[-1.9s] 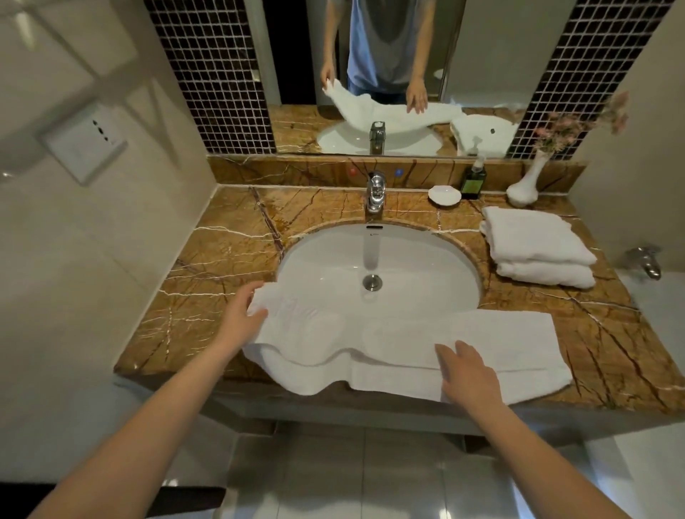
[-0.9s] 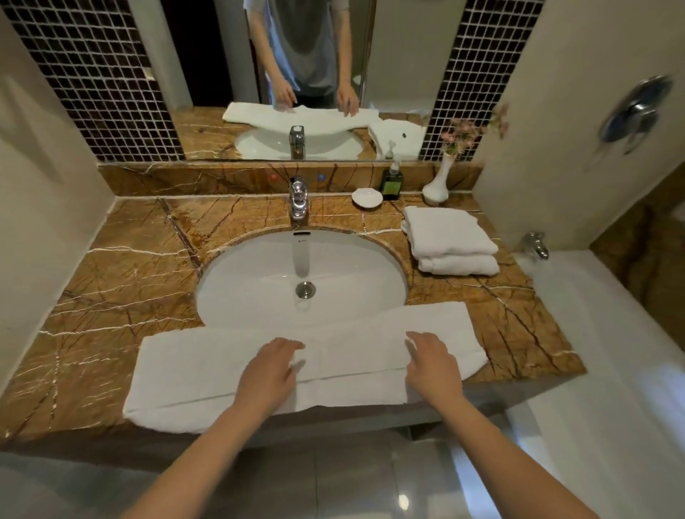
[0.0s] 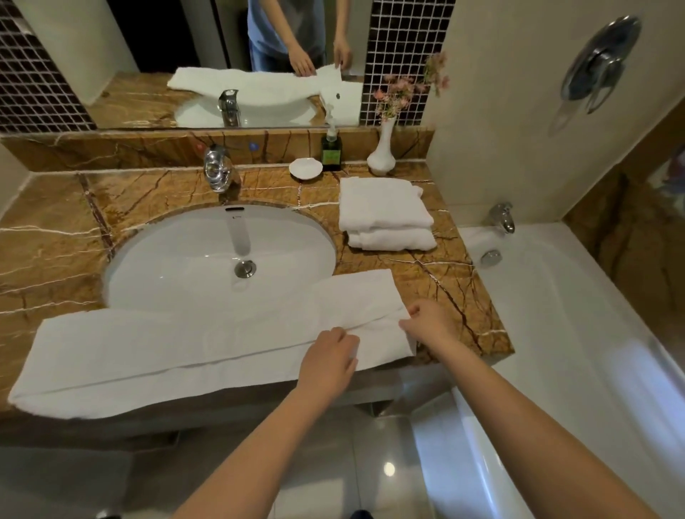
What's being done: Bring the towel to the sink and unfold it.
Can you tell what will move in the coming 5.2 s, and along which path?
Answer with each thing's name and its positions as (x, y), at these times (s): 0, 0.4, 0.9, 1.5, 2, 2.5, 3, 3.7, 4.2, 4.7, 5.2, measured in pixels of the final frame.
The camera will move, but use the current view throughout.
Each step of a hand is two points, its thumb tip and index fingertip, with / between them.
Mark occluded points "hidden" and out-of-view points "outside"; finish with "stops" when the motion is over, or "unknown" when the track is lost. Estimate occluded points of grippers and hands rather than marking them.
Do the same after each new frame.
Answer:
white hand towel: (230, 348) (232, 347) (234, 346) (233, 346) (239, 348) (239, 347) (245, 345) (238, 341) (240, 348) (258, 336) (260, 335)
left hand: (354, 355)/(354, 342) (340, 335)/(348, 324) (343, 327)/(342, 314) (317, 348)/(326, 340) (323, 376)/(333, 360) (321, 393)/(333, 370) (294, 380)/(299, 369) (240, 379)/(252, 368) (239, 399)/(243, 392) (256, 362)/(264, 354) (195, 383)/(203, 368)
right hand: (401, 321)/(404, 320) (400, 320)/(387, 306) (401, 315)/(390, 313) (401, 330)/(392, 328) (423, 343)/(417, 334) (410, 351)/(412, 348) (345, 355)/(348, 354) (325, 360)/(313, 355) (342, 384)/(327, 374) (344, 350)/(345, 345) (289, 371)/(279, 359)

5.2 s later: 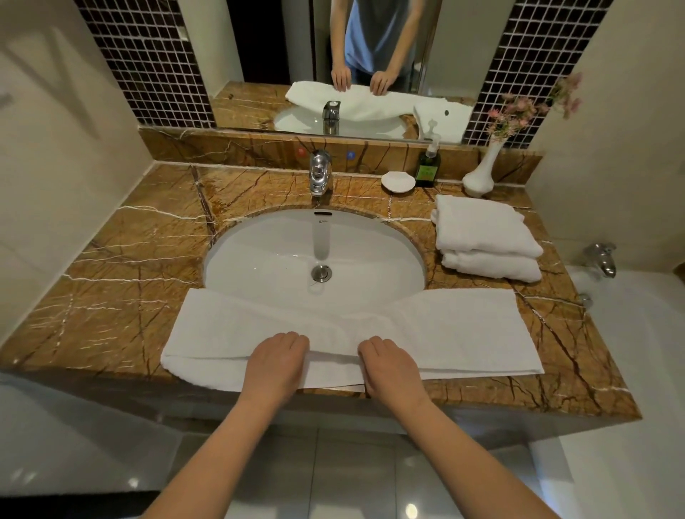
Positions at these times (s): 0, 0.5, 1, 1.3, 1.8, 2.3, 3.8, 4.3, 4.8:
white hand towel: (353, 342) (347, 350) (344, 355) (346, 352) (342, 353) (341, 351) (339, 351) (326, 345) (328, 347)
left hand: (285, 380)/(296, 366) (272, 410)/(289, 394) (276, 407)/(287, 384) (236, 381)/(244, 364) (215, 372)/(215, 368) (172, 412)/(198, 379) (183, 358)/(182, 358) (148, 355)/(153, 354) (150, 363)/(148, 350)
right hand: (377, 386)/(370, 372) (386, 404)/(374, 387) (372, 409)/(375, 401) (314, 384)/(316, 381) (281, 383)/(285, 379) (289, 390)/(284, 381) (207, 385)/(215, 361) (184, 372)/(186, 365) (183, 376)/(181, 369)

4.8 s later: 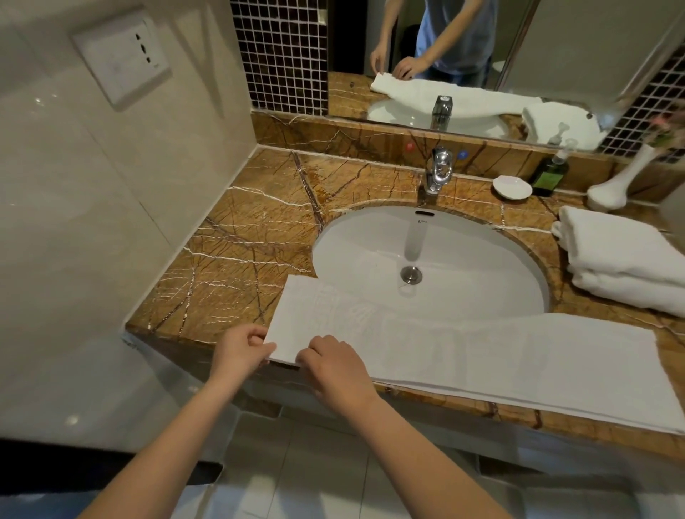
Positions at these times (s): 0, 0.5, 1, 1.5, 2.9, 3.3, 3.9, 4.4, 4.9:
white hand towel: (460, 358) (459, 355) (458, 361) (459, 361) (466, 366) (465, 365) (469, 370) (474, 373) (486, 374)
left hand: (273, 348)/(269, 334) (414, 374)/(417, 366) (398, 402)/(406, 393) (415, 406)/(425, 396) (447, 403)/(436, 406) (418, 349)/(404, 318) (533, 367)/(519, 330) (563, 374)/(548, 337) (375, 334)/(360, 306)
right hand: (309, 367)/(304, 358) (473, 401)/(470, 388) (487, 413)/(488, 407) (540, 415)/(538, 399) (657, 444)/(654, 433) (498, 364)/(501, 331) (542, 370)/(542, 337) (593, 381)/(592, 347) (416, 354)/(418, 320)

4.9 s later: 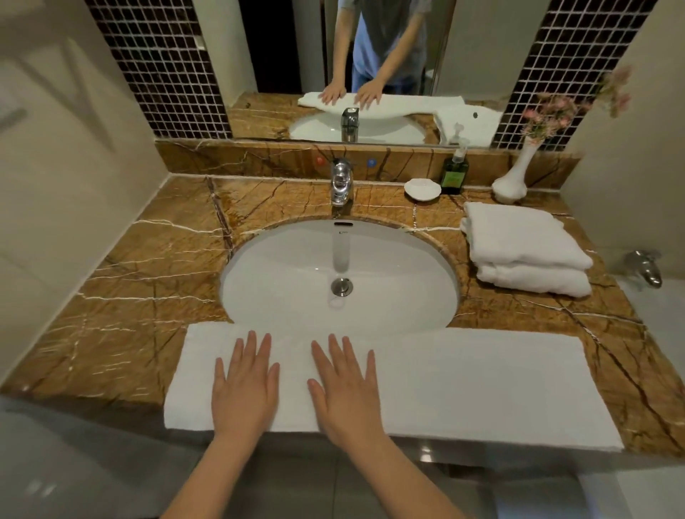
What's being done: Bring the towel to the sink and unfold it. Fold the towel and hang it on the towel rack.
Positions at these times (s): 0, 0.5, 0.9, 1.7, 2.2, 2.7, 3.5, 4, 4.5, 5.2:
white hand towel: (387, 385) (384, 384) (380, 386) (368, 382) (367, 371) (380, 363) (410, 191) (289, 36) outside outside
left hand: (273, 360)/(262, 331) (273, 364)/(261, 334) (337, 345)/(339, 338) (369, 337)/(356, 345) (371, 329)/(353, 329) (403, 262)/(396, 268) outside/(348, 19) outside outside unknown
right hand: (314, 375)/(318, 338) (314, 380)/(318, 346) (416, 387)/(414, 373) (378, 416)/(379, 428) (390, 405)/(396, 405) (506, 339)/(502, 348) outside outside outside outside

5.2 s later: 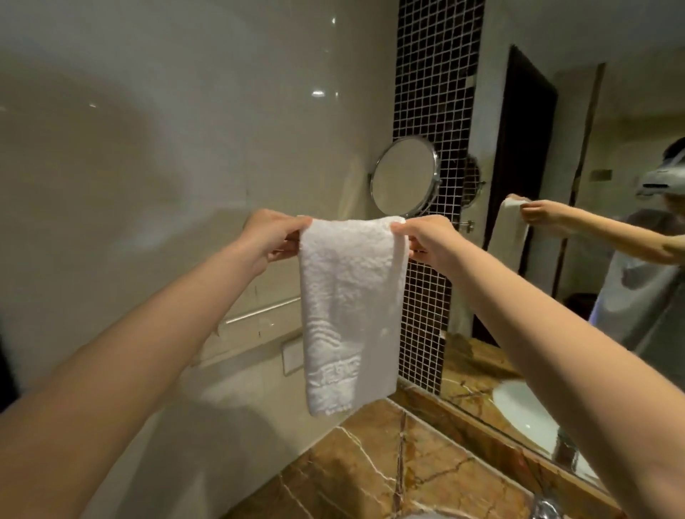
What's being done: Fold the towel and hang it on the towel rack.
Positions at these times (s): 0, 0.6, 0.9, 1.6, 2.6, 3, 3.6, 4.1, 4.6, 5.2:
white hand towel: (352, 312) (296, 266) (274, 233) (262, 261) (273, 335) (278, 351) (277, 361) (276, 371) stops
left hand: (312, 221)/(303, 227) (248, 153)/(238, 155) (226, 117)/(215, 119) (215, 161)/(209, 162) (234, 262)/(232, 264) (237, 281)/(232, 286) (233, 302)/(225, 311) (238, 312)/(233, 309) (233, 312)/(235, 310) (241, 344)/(231, 340)
right hand: (388, 228)/(392, 232) (333, 173)/(335, 172) (312, 142)/(313, 141) (294, 179)/(294, 178) (301, 265)/(301, 266) (302, 278)/(301, 279) (298, 288)/(303, 286) (299, 295)/(307, 296) (302, 302)/(308, 300) (288, 321)/(288, 313)

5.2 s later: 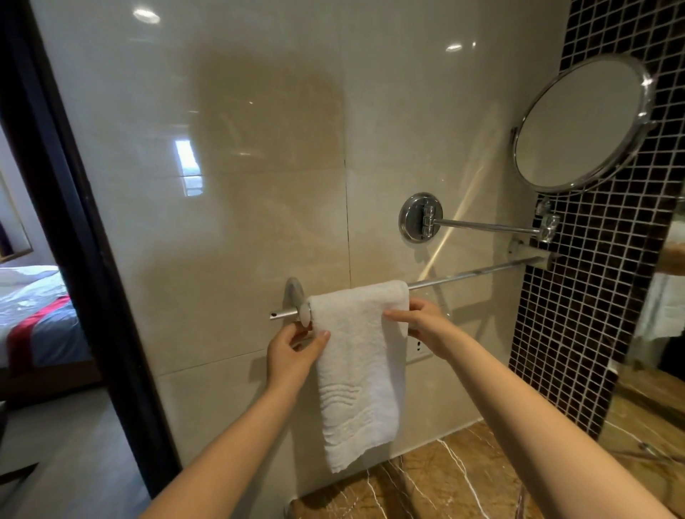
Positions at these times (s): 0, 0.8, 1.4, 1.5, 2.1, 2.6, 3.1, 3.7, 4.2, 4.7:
white hand towel: (361, 372) (365, 385) (365, 384) (365, 385) (366, 385) (366, 386) stops
left hand: (325, 333)/(315, 328) (339, 356)/(332, 365) (342, 376)/(338, 378) (342, 379)/(338, 379) (347, 393)/(341, 396) (348, 395)/(343, 395) (347, 400)/(340, 401) (363, 460)/(353, 449) (364, 469)/(352, 460) (356, 479)/(348, 468)
right hand: (382, 315)/(383, 305) (391, 344)/(390, 343) (394, 365)/(392, 362) (395, 367)/(392, 365) (397, 382)/(395, 380) (395, 394)/(396, 389) (397, 405)/(398, 403) (405, 441)/(405, 437) (410, 454)/(411, 449) (408, 460)/(411, 461)

